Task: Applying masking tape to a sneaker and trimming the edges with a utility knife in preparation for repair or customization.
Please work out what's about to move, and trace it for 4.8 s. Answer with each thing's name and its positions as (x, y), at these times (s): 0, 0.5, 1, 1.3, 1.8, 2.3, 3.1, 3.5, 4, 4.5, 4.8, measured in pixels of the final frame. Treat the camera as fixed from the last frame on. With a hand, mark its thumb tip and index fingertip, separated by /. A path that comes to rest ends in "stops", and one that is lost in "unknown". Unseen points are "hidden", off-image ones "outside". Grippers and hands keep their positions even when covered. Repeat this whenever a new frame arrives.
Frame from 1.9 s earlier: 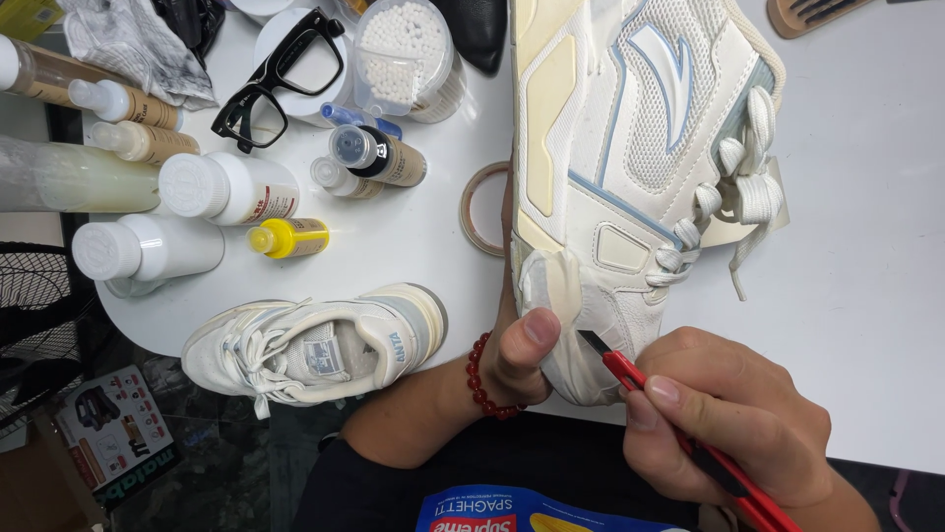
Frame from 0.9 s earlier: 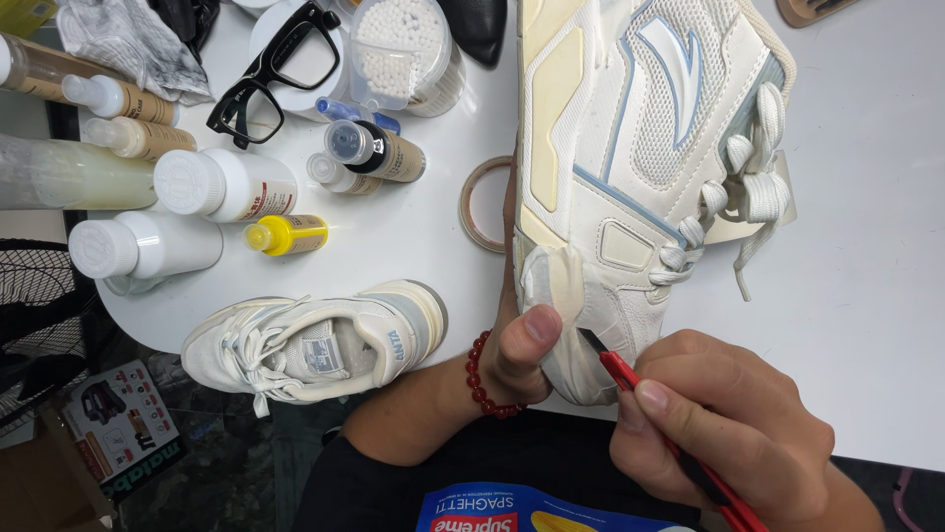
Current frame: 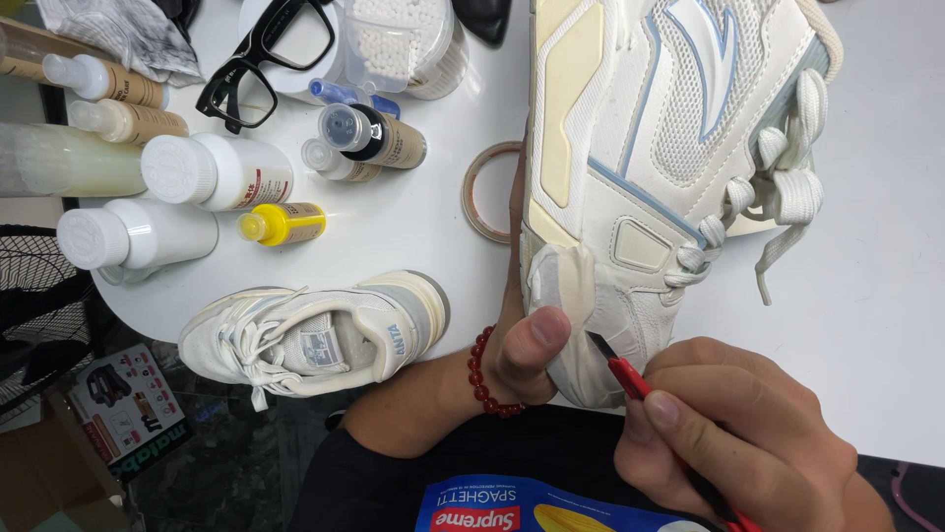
white sneaker with masking tape on toe: (657, 164) (652, 165) (645, 163) (645, 161) (638, 159) (641, 159) (645, 161) (646, 157) (645, 154) (635, 150) (634, 147)
red utility knife: (667, 437) (663, 439) (659, 435) (659, 434) (654, 436) (658, 433) (651, 433) (650, 433) (651, 436) (646, 441) (645, 444)
left hand: (549, 322)/(635, 263) (532, 317)/(643, 304) (534, 312)/(644, 310) (533, 314)/(642, 307) (527, 309)/(634, 281) (526, 304)/(636, 291) (529, 302)/(631, 284) (526, 302)/(630, 291) (524, 294)/(626, 277) (517, 290)/(622, 271) (514, 288)/(625, 268)
right hand: (614, 402)/(656, 393) (608, 410)/(650, 404) (604, 409)/(648, 399) (602, 426)/(641, 399) (599, 431)/(635, 402) (614, 439)/(640, 390) (609, 444)/(630, 400) (592, 444)/(626, 400) (588, 441)/(629, 413) (588, 440)/(628, 418) (585, 439)/(627, 422)

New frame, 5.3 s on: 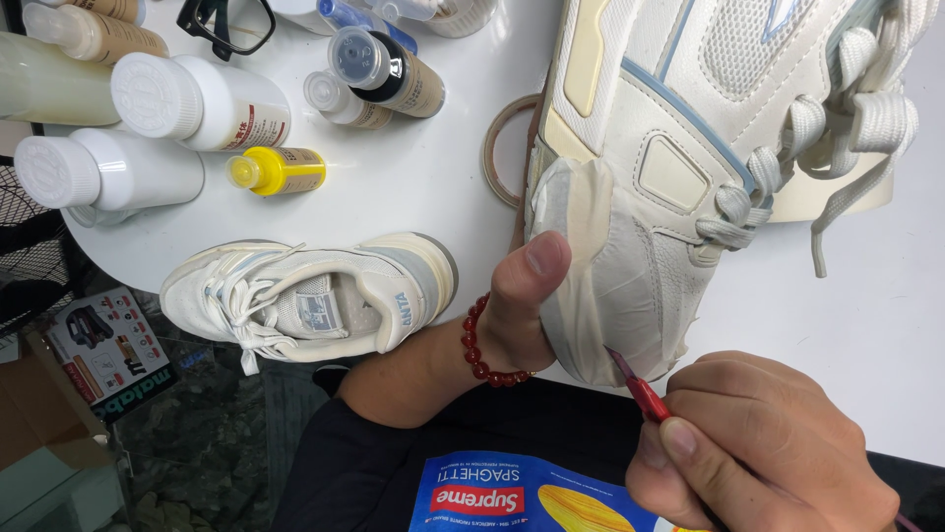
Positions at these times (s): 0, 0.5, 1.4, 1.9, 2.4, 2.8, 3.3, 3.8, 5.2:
white sneaker with masking tape on toe: (701, 96) (715, 105) (711, 102) (703, 90) (699, 76) (692, 71) (675, 61) (662, 55) (681, 67)
left hand: (543, 246)/(661, 239) (559, 257)/(662, 246) (555, 253)/(663, 242) (544, 239)/(663, 232) (541, 222)/(660, 220) (542, 215)/(653, 216) (527, 200)/(653, 201) (513, 188)/(638, 178) (547, 197)/(640, 159)
right hand: (621, 425)/(665, 420) (614, 426)/(671, 404) (615, 430)/(663, 416) (619, 422)/(662, 413) (617, 420)/(660, 410) (616, 427)/(658, 413) (616, 417)/(652, 410) (610, 429)/(644, 421) (612, 431)/(642, 413)

